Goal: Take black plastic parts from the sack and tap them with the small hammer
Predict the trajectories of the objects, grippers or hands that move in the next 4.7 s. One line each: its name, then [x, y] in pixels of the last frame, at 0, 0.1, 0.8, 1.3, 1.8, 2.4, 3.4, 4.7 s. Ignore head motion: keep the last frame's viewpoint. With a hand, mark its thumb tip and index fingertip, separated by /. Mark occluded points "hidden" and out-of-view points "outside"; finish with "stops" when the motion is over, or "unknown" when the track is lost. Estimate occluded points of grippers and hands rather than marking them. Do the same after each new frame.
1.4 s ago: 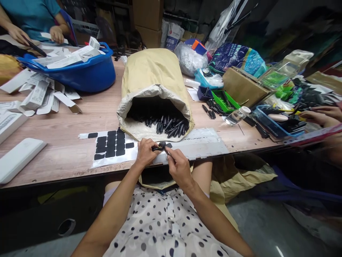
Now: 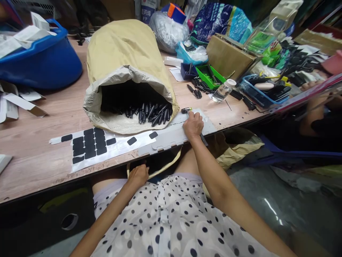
small hammer with black handle: [192, 119] [192, 118] [190, 119] [190, 118] [167, 133] [156, 140] [191, 118] [190, 119]
black plastic part: hidden hidden [138, 115] [142, 139] [143, 140] [145, 140] [159, 167] hidden
right hand: [190, 119]/[189, 114] [190, 119]/[189, 114] [188, 120]/[187, 115] [188, 120]/[187, 115] [166, 136]/[162, 126] [157, 144]/[149, 135] [189, 119]/[187, 113] [189, 118]/[186, 113]

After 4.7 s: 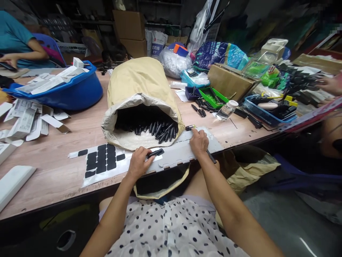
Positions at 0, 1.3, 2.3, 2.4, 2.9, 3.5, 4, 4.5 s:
small hammer with black handle: [196, 136] [192, 133] [193, 136] [193, 135] [192, 136] [192, 133] [158, 158] [167, 151]
black plastic part: hidden hidden hidden hidden [154, 137] [150, 153] [148, 155] [151, 155]
left hand: [152, 156]/[152, 155] [151, 158]/[152, 155] [167, 180]/[166, 182] [164, 153]/[164, 154] [155, 139]/[153, 139] [151, 155]/[151, 153] stops
right hand: [195, 135]/[192, 130] [192, 136]/[188, 129] [191, 135]/[188, 130] [190, 135]/[188, 130] [190, 135]/[188, 129] [190, 135]/[189, 126] [160, 161]/[153, 152] [169, 154]/[162, 146]

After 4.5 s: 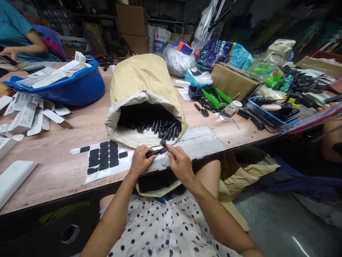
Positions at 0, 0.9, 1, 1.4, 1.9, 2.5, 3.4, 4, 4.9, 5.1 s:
small hammer with black handle: [169, 150] [197, 133] [197, 133] [197, 134] [195, 134] [197, 133] [161, 158] [195, 133] stops
black plastic part: [153, 153] [160, 185] hidden hidden hidden hidden hidden hidden hidden hidden
black plastic part: hidden hidden hidden hidden [158, 134] [151, 154] [151, 154] [153, 155] hidden hidden
left hand: [153, 155]/[153, 153] [159, 187]/[159, 188] [154, 186]/[154, 187] [160, 188]/[160, 189] [162, 138]/[160, 135] [152, 157]/[152, 153] stops
right hand: [171, 153]/[164, 144] [194, 133]/[193, 127] [194, 133]/[194, 127] [194, 133]/[193, 127] [193, 133]/[192, 127] [196, 132]/[193, 127] [163, 160]/[156, 152] [196, 135]/[192, 128] [193, 135]/[192, 129] [193, 135]/[192, 128]

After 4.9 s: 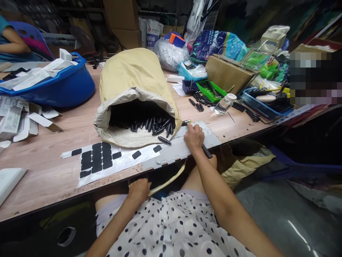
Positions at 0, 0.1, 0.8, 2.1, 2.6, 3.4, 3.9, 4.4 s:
small hammer with black handle: [192, 131] [192, 131] [191, 131] [162, 152] [189, 130] [191, 133] stops
black plastic part: [165, 140] [165, 140] [160, 143] [150, 152] [151, 152] hidden hidden hidden
right hand: [189, 131]/[188, 124] [189, 131]/[188, 124] [188, 131]/[187, 124] [163, 156]/[155, 148] [189, 133]/[186, 125] [189, 133]/[188, 126] stops

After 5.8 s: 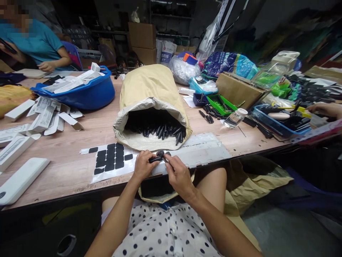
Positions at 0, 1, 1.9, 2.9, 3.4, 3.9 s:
small hammer with black handle: [166, 161] [207, 141] [206, 143] [205, 144] [204, 142] [168, 158]
black plastic part: hidden hidden hidden [156, 135] [158, 157] [156, 157]
left hand: [156, 161]/[157, 160] [158, 161]/[158, 158] [154, 193]/[153, 195] [155, 140]/[155, 139] [155, 160]/[155, 157] [156, 160]/[157, 158]
right hand: [167, 164]/[161, 154] [207, 143]/[204, 137] [204, 143]/[203, 137] [201, 143]/[201, 137] [205, 142]/[202, 137] [170, 161]/[163, 154]

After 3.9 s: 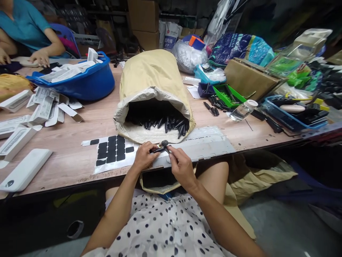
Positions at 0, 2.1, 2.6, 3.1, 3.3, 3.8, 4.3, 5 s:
small hammer with black handle: [169, 151] [206, 133] [205, 133] [205, 133] [205, 133] [209, 130] [171, 155] [189, 145]
black plastic part: hidden hidden hidden [174, 130] [163, 148] [159, 151] stops
left hand: [157, 153]/[158, 150] [148, 182]/[148, 184] [178, 155]/[177, 154] [173, 135]/[173, 134] [163, 149]/[163, 147] [160, 152]/[160, 150] stops
right hand: [171, 154]/[165, 146] [204, 131]/[202, 126] [203, 131]/[201, 126] [202, 131]/[201, 126] [202, 131]/[201, 126] [207, 131]/[206, 123] [171, 158]/[164, 149] [189, 147]/[184, 138]

